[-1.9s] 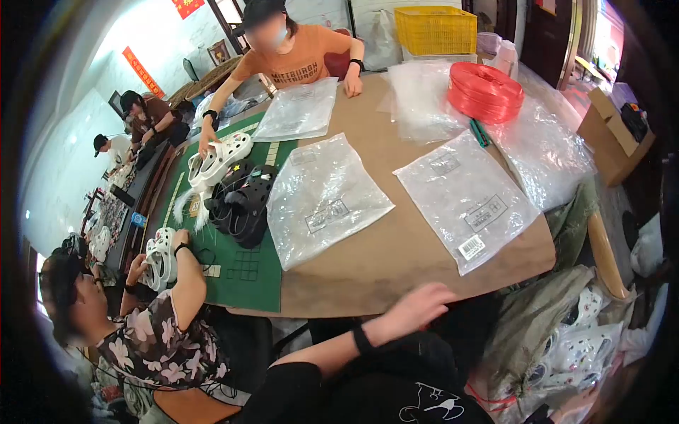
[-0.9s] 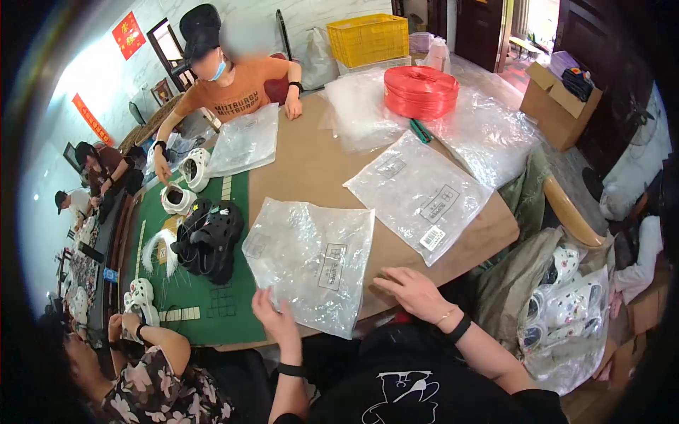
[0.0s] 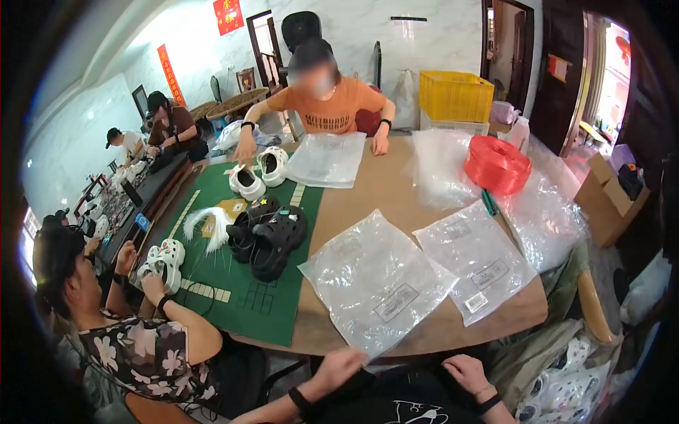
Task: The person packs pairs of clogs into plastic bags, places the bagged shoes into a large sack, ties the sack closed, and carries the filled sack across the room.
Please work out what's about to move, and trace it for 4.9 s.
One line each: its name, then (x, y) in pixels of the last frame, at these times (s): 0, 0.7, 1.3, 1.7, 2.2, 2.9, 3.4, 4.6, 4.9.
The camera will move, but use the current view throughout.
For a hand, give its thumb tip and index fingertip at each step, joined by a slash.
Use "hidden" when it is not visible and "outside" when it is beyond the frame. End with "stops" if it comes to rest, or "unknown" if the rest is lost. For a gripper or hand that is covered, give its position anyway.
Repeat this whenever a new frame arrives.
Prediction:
left hand: (362, 358)/(362, 353) (361, 390)/(361, 389) (401, 385)/(405, 381) (433, 399)/(437, 396) (440, 405)/(444, 402) (434, 394)/(435, 390) (436, 401)/(438, 396) (252, 229)/(241, 212) (258, 218)/(250, 224)
right hand: (445, 366)/(446, 359) (426, 377)/(422, 370) (452, 394)/(453, 380) outside/(476, 412) outside/(479, 422) (484, 398)/(471, 395) (488, 405)/(476, 403) (507, 376)/(506, 369) (500, 379)/(499, 372)

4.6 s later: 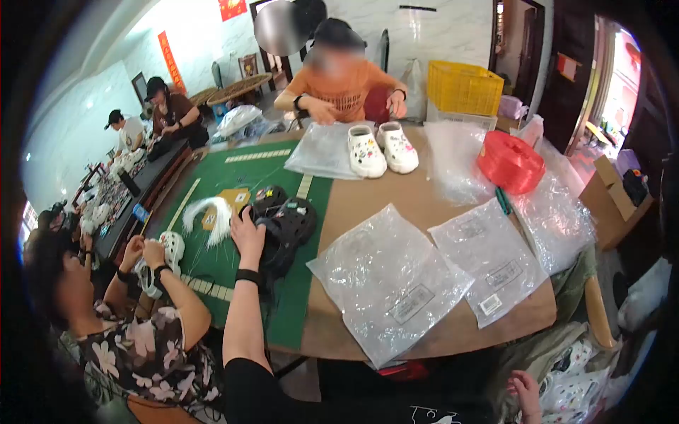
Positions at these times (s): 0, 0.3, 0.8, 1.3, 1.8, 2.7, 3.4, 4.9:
pair of black clogs with charms: (280, 228) (278, 228) (278, 230) (277, 231) (309, 228) (486, 313) (474, 305) (496, 316)
left hand: (258, 223)/(246, 204) (264, 211)/(255, 217) (257, 225)/(260, 225) (265, 241)/(252, 232) (301, 248)/(283, 241) (441, 329)/(443, 311) (399, 341)/(399, 314) (399, 329)/(404, 316)
right hand: (516, 378)/(515, 371) (510, 381)/(509, 374) (500, 386)/(498, 380) (491, 389)/(490, 383) (506, 364)/(503, 357) (532, 325)/(536, 315) (472, 321)/(487, 320) (504, 344)/(516, 330)

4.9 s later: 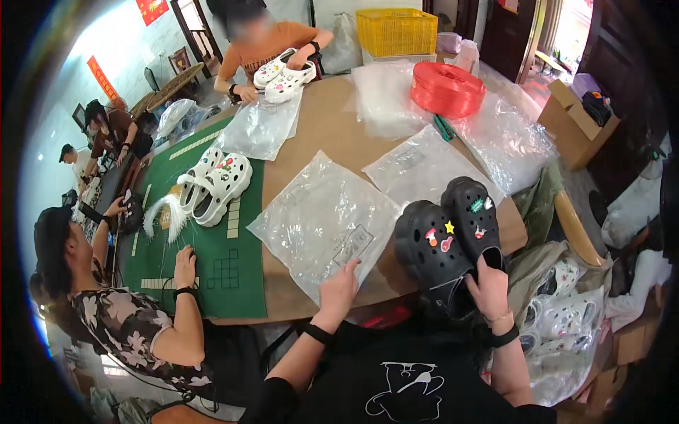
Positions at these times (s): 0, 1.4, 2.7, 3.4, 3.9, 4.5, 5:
pair of black clogs with charms: (450, 243) (458, 228) (459, 220) (411, 281) (411, 271) (419, 261) (447, 239)
clear plastic zip bag: (324, 223) (329, 221) (340, 226) (336, 219) (333, 231) (361, 227) (422, 218)
left hand: (353, 274)/(354, 260) (332, 257)/(331, 242) (354, 249)/(353, 236) (349, 246)/(352, 229) (375, 260)/(379, 243) (417, 279)/(435, 257) (486, 310)/(508, 284)
right hand: (466, 273)/(477, 255) (389, 269)/(387, 265) (471, 232)/(485, 214) (439, 294)/(434, 273) (424, 285)/(424, 271) (441, 290)/(450, 274) (461, 286)/(466, 275)

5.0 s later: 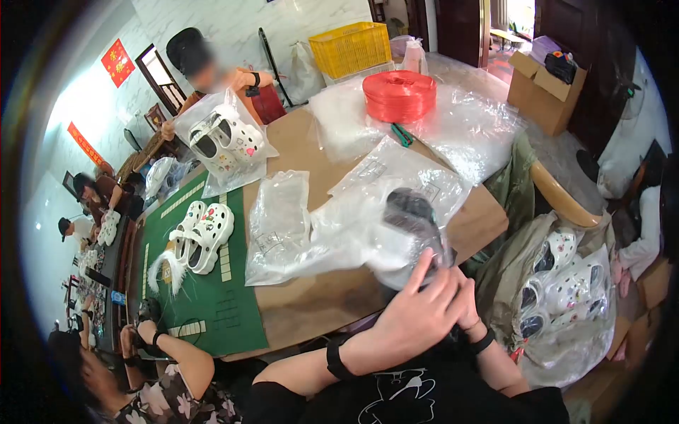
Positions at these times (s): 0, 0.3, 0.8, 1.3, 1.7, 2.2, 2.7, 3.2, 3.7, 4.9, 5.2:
pair of black clogs with charms: (414, 244) (454, 277) (446, 286) (448, 280) (447, 274) (448, 275) (425, 281) (427, 276) (419, 269) (370, 241) (372, 245)
clear plastic zip bag: (355, 235) (385, 197) (368, 185) (423, 198) (445, 179) (418, 183) (403, 187) (393, 187) (390, 186) (370, 219) (354, 223)
left hand: (449, 308)/(468, 279) (459, 295)/(459, 244) (438, 262)/(441, 241) (417, 295)/(430, 285) (360, 228)/(360, 216) (383, 300)/(381, 292) (413, 271)/(414, 258) (416, 264)/(411, 250) (389, 267)/(389, 261) (362, 312)/(359, 299) (383, 325)/(386, 310)
right hand: (436, 286)/(440, 275) (443, 294)/(444, 279) (440, 304)/(438, 290) (440, 304)/(437, 288) (445, 302)/(440, 287) (455, 292)/(443, 281) (438, 280)/(417, 272) (441, 277)/(419, 271) (434, 261)/(418, 256) (391, 257)/(397, 228) (376, 256)/(381, 245)

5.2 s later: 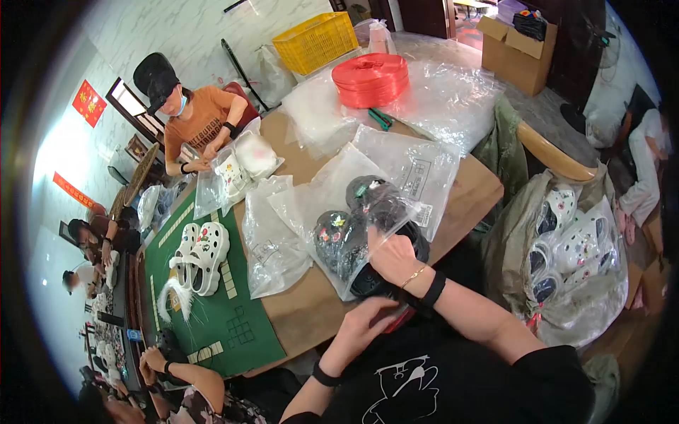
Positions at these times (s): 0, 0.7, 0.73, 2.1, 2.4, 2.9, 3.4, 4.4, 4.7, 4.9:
pair of black clogs with charms: (368, 235) (372, 233) (371, 234) (361, 232) (356, 237) (353, 238) (342, 224) (352, 226) stops
clear plastic zip bag: (345, 217) (351, 215) (350, 216) (349, 216) (344, 219) (337, 221) (343, 234) (357, 236) stops
left hand: (393, 316)/(392, 300) (406, 270)/(396, 247) (405, 269)/(395, 248) (387, 265)/(379, 241) (323, 285)/(315, 269) (326, 277)/(325, 273) (321, 304)/(316, 301) (423, 260)/(425, 247) (434, 258)/(435, 250) (425, 263)/(427, 254)
right hand: (373, 246)/(377, 235) (423, 219)/(418, 200) (423, 218)/(418, 201) (411, 255)/(403, 240) (389, 273)/(372, 267) (384, 265)/(369, 258) (365, 274)/(348, 265) (438, 238)/(443, 245) (439, 243)/(440, 251) (439, 242)/(442, 251)

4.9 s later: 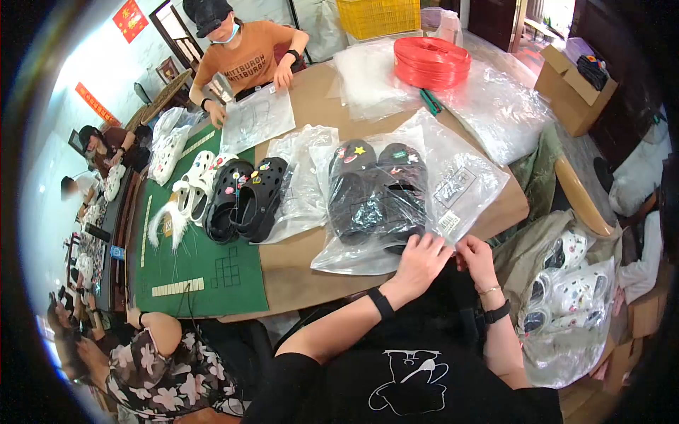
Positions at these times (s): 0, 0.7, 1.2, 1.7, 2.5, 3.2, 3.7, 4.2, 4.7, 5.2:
pair of black clogs with charms: (378, 194) (378, 194) (378, 194) (378, 194) (378, 194) (378, 194) (379, 203) (450, 184) (557, 271) (608, 286)
clear plastic zip bag: (377, 207) (383, 207) (385, 202) (385, 204) (386, 204) (381, 203) (381, 210) (450, 178) (558, 269) (608, 283)
large grey-green woven sack: (557, 297) (557, 297) (557, 297) (557, 297) (557, 297) (557, 297) (557, 297) (557, 297) (557, 297) (574, 359)
left hand: (442, 256)/(446, 247) (419, 284)/(421, 280) (434, 242)/(439, 246) (438, 250)/(446, 253) (391, 256)/(397, 259) (328, 227)/(329, 221) (336, 221)/(347, 214) (384, 258)/(372, 196) (535, 274)/(534, 256) (587, 300)/(590, 266)
right hand: (459, 240)/(458, 250) (455, 220)/(461, 215) (461, 231)/(462, 224) (458, 236)/(459, 228) (463, 237)/(467, 230) (428, 219)/(444, 196) (420, 221)/(431, 200) (488, 251)/(504, 198) (577, 334)/(588, 347) (571, 406)/(575, 403)

